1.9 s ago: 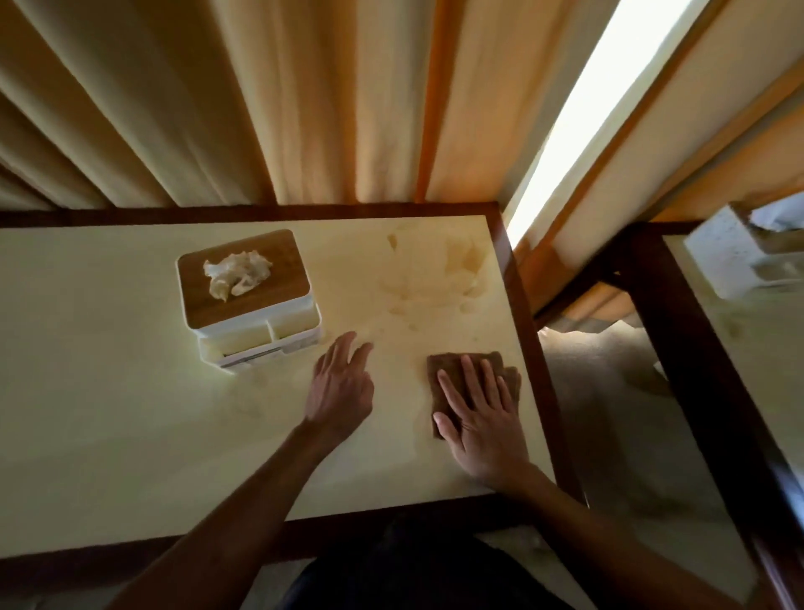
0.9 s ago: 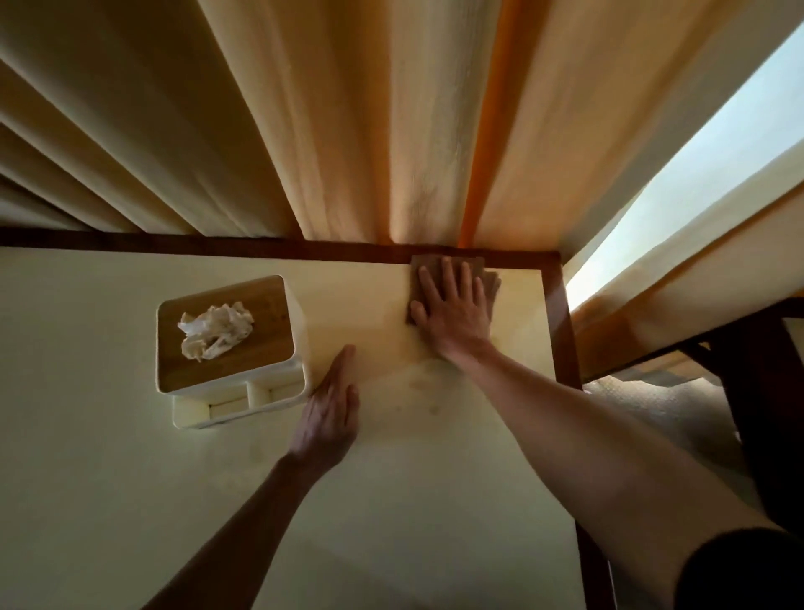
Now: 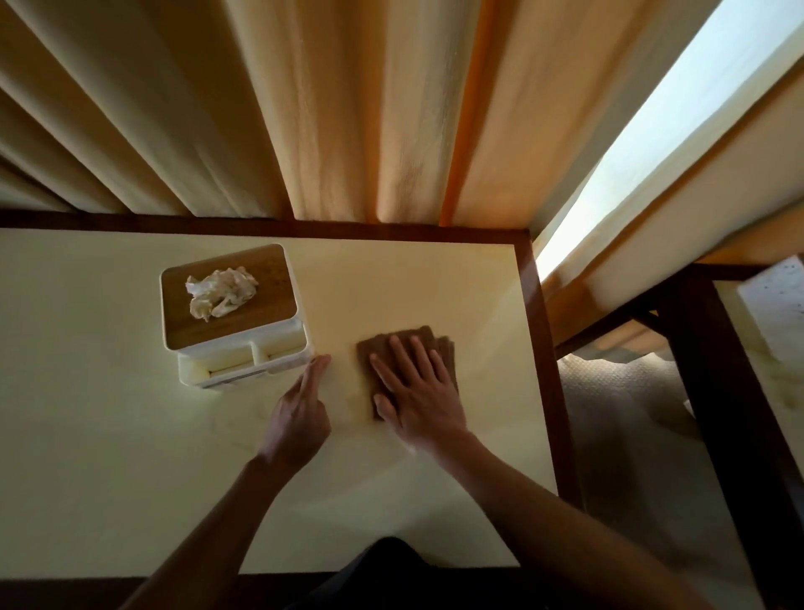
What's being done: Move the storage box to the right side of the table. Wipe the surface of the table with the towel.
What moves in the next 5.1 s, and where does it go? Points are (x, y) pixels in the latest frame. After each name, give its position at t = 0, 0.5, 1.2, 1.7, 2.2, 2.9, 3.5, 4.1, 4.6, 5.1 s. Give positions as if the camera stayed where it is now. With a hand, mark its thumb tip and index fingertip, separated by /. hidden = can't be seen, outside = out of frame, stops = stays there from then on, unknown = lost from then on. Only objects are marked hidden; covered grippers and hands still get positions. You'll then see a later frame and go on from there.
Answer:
brown towel: (406, 370) (417, 414) (361, 263) (526, 387) (355, 439) (233, 443) stops
white storage box with wooden lid and small crumpled tissue: (235, 314) (235, 314) (235, 314) (235, 314) (235, 314) (235, 314) (297, 290) (502, 266) (493, 262) (493, 262)
left hand: (311, 402)/(325, 361) (311, 402)/(326, 366) (309, 401)/(322, 361) (315, 410)/(322, 367) (237, 486)/(242, 432) (163, 408)/(180, 401) (256, 344)/(267, 362) (467, 297)/(464, 319) (437, 309)/(419, 305) (171, 414)/(180, 406)
right hand: (377, 393)/(376, 353) (383, 442)/(387, 398) (332, 284)/(332, 256) (500, 410)/(504, 378) (316, 479)/(320, 430) (307, 355)/(310, 357) (355, 326)/(343, 331) (543, 305)/(530, 311) (556, 306)/(536, 318) (263, 453)/(260, 428)

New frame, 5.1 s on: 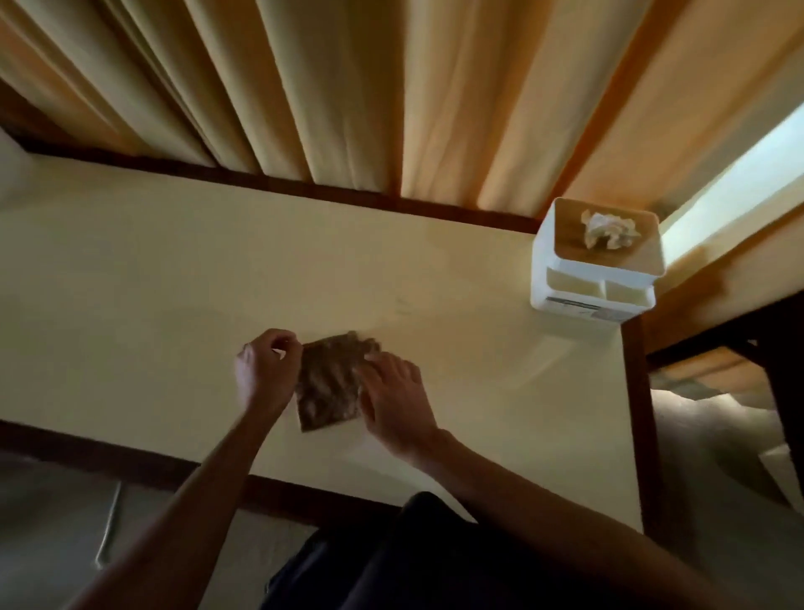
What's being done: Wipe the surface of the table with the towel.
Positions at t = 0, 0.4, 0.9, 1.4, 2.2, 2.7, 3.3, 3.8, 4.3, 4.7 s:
brown towel: (337, 380) (342, 355) (420, 373) (449, 506) outside outside outside outside outside outside
left hand: (290, 344)/(296, 340) (267, 344)/(272, 341) (324, 347)/(326, 352) (415, 444)/(406, 443) outside outside outside outside outside outside
right hand: (363, 392)/(359, 372) (293, 380)/(290, 346) (362, 372)/(393, 336) (387, 540)/(440, 472) outside outside outside outside outside outside

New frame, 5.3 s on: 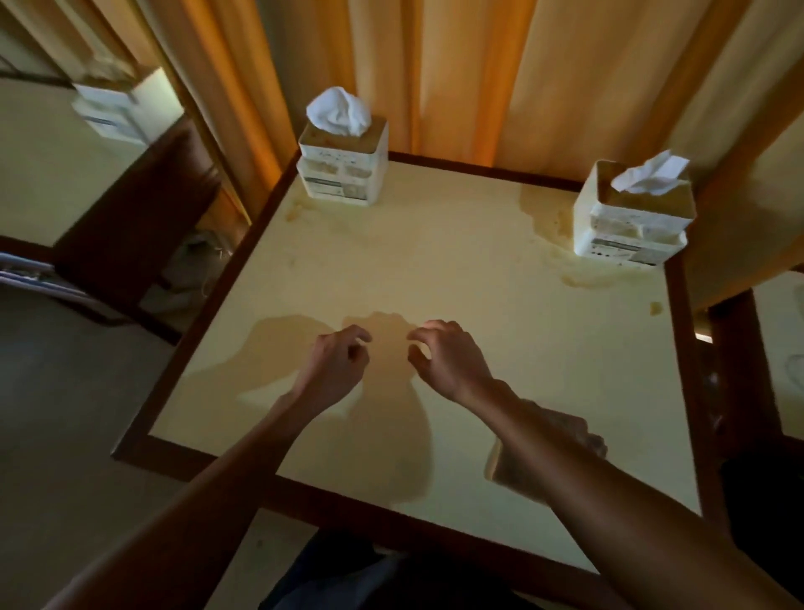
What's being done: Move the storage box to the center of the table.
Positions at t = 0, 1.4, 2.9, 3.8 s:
stained white storage box with wooden lid and large tissue: (343, 160) (364, 201) (418, 365) (412, 368)
left hand: (357, 346)/(369, 343) (307, 200)/(310, 201) (376, 338)/(376, 311) (485, 498)/(495, 479)
right hand: (411, 347)/(409, 335) (384, 217)/(385, 224) (500, 365)/(513, 353) (551, 501)/(554, 473)

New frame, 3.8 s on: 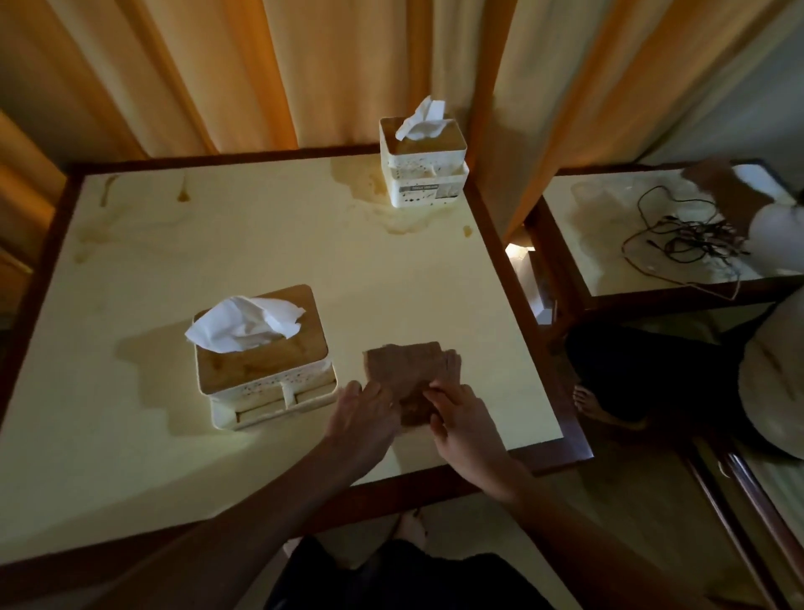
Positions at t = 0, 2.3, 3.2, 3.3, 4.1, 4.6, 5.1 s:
brown towel: (412, 377) (395, 482) (397, 390) (398, 396) (395, 427) (396, 421) (381, 419)
left hand: (378, 446)/(381, 425) (326, 449)/(339, 440) (377, 413)/(382, 412) (374, 410)/(379, 412) (348, 428)/(363, 413) (319, 422)/(323, 403) (345, 423)/(340, 424)
right hand: (434, 421)/(428, 397) (424, 490)/(366, 477) (464, 361)/(380, 364) (463, 364)/(380, 369) (404, 472)/(387, 402) (432, 411)/(385, 399) (402, 430)/(389, 417)

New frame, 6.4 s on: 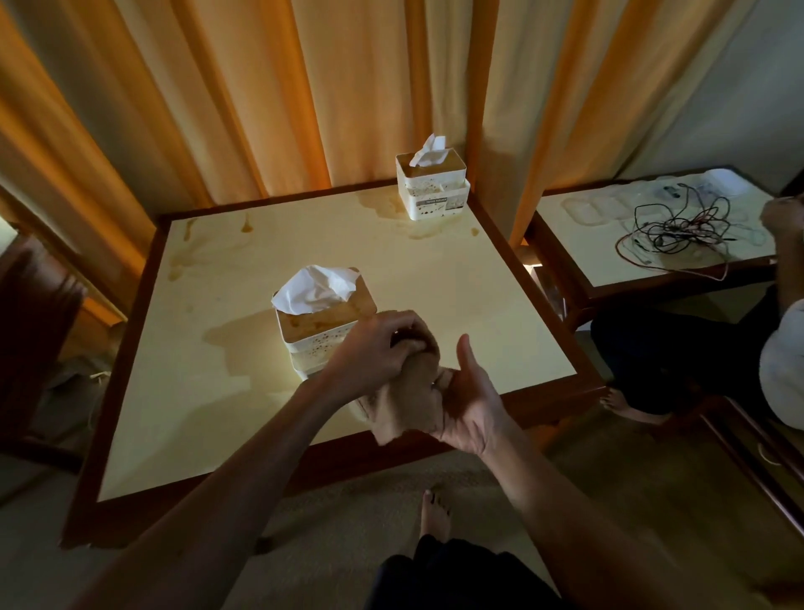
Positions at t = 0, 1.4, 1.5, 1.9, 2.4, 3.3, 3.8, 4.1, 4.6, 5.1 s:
brown towel: (404, 395) (374, 265) (374, 268) (380, 275) (381, 280) (387, 304) (381, 308) (371, 253) (374, 269) (394, 306)
stained white storage box with wooden lid and large tissue: (325, 325) (336, 321) (337, 321) (338, 319) (335, 314) (336, 307) (338, 307) stops
left hand: (419, 343)/(432, 346) (382, 321)/(355, 268) (380, 320)/(355, 267) (381, 322)/(352, 265) (381, 323)/(352, 265) (381, 322)/(352, 261) (384, 320)/(353, 261) (384, 313)/(357, 275) (379, 322)/(354, 269) (383, 320)/(353, 259)
right hand: (460, 332)/(392, 363) (360, 258)/(357, 278) (351, 271)/(347, 274) (374, 275)/(350, 290) (378, 286)/(352, 292) (393, 302)/(377, 324) (379, 316)/(361, 325) (370, 269)/(363, 283) (375, 269)/(357, 279) (383, 322)/(376, 317)

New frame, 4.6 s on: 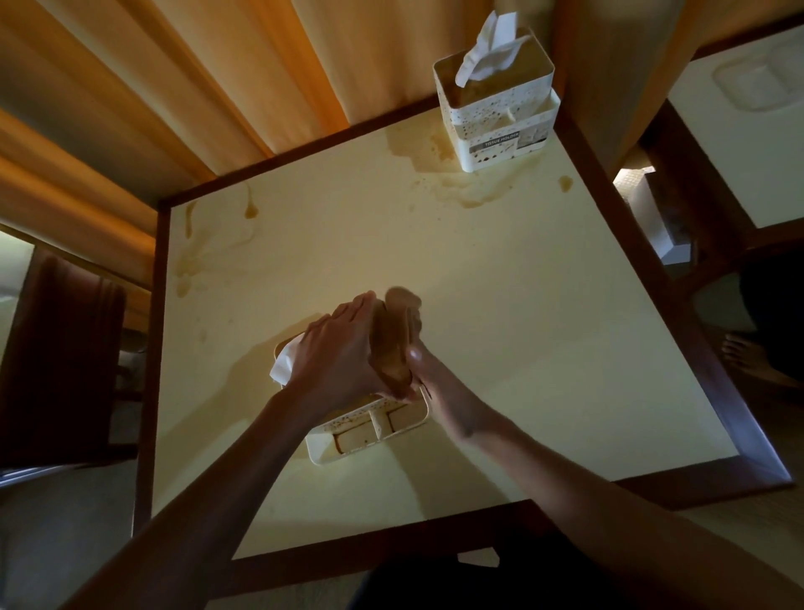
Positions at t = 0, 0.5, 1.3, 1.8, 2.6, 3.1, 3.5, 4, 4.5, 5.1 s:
brown towel: (401, 322) (437, 369) (530, 354) (535, 352) (526, 352) (521, 348) (495, 333) (507, 337) (503, 342) (422, 285)
stained white storage box with wooden lid and large tissue: (356, 385) (356, 390) (346, 400) (346, 400) (346, 400) (346, 400) (356, 405) (378, 370) (375, 353) (374, 338)
left hand: (416, 401)/(376, 302) (421, 400)/(373, 290) (503, 307)/(453, 269) (511, 315)/(512, 319) (523, 332)/(513, 329) (484, 315)/(430, 264) (417, 404)/(377, 309) (410, 391)/(429, 262) (391, 401)/(399, 268) (393, 399)/(384, 265)
right hand: (399, 340)/(380, 329) (421, 408)/(412, 384) (555, 305)/(511, 308) (570, 317)/(524, 318) (620, 334)/(504, 338) (566, 317)/(517, 310) (532, 307)/(492, 300) (544, 311)/(504, 301) (542, 314)/(500, 306) (403, 269)/(381, 280)

